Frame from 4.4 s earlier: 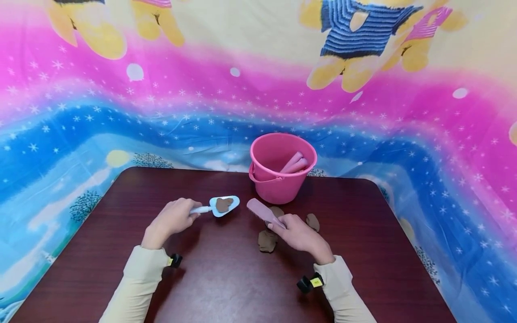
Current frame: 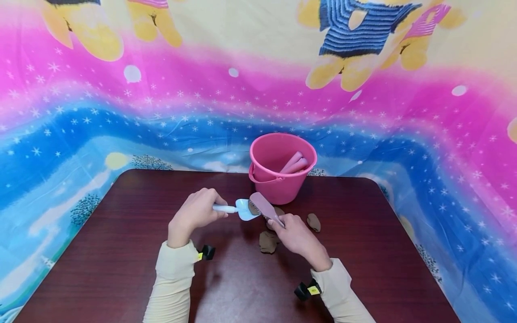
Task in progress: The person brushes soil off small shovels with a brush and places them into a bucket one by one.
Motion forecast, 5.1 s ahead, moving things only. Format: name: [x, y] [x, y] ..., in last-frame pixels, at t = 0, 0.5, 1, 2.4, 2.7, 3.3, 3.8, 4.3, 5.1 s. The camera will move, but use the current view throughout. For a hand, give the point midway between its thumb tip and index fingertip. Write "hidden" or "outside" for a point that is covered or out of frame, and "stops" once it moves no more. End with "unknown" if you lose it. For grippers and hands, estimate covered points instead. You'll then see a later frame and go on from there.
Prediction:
brown soil clump: [254, 208] [253, 207] [252, 209] [258, 221] stops
left hand: [230, 214] [228, 214] [226, 216] [237, 214] [241, 213] [240, 212] [234, 208] [229, 208] [236, 212]

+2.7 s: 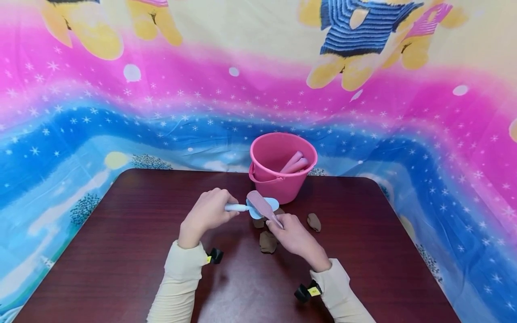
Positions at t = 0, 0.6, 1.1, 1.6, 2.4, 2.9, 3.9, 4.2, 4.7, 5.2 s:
light blue small shovel: [250, 208] [249, 206] [244, 203] [240, 204] [246, 207] [246, 206] [238, 205] stops
pink brush: [265, 208] [262, 209] [268, 206] [274, 203] [262, 207] [261, 207] [274, 204] [276, 202] stops
left hand: [241, 213] [241, 212] [234, 208] [229, 208] [236, 212] [237, 211] [227, 208] [224, 208] [222, 209] [222, 213]
right hand: [272, 230] [269, 230] [274, 227] [281, 223] [268, 229] [266, 230] [281, 224] [284, 223] stops

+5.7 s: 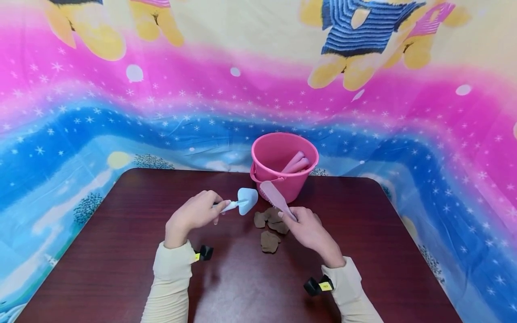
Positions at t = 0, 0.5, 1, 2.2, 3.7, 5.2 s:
light blue small shovel: [242, 203] [251, 201] [254, 202] [257, 194] [255, 194] [247, 192]
pink brush: [277, 199] [277, 197] [275, 196] [274, 194] [273, 196] [284, 191]
left hand: [228, 213] [237, 213] [243, 215] [246, 205] [244, 204] [236, 200]

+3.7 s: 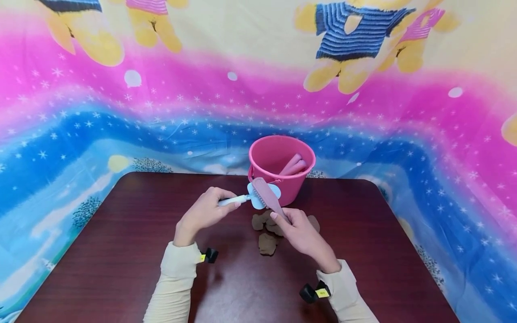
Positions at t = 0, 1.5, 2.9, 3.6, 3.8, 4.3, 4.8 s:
light blue small shovel: [252, 196] [244, 194] [250, 198] [242, 194] [237, 192] [240, 179] [250, 160]
pink brush: [270, 198] [281, 193] [269, 200] [282, 193] [284, 193] [297, 200] [303, 210]
left hand: [242, 206] [233, 202] [241, 205] [231, 202] [226, 201] [230, 192] [243, 168]
right hand: [277, 223] [286, 217] [276, 224] [288, 216] [291, 215] [308, 223] [314, 227]

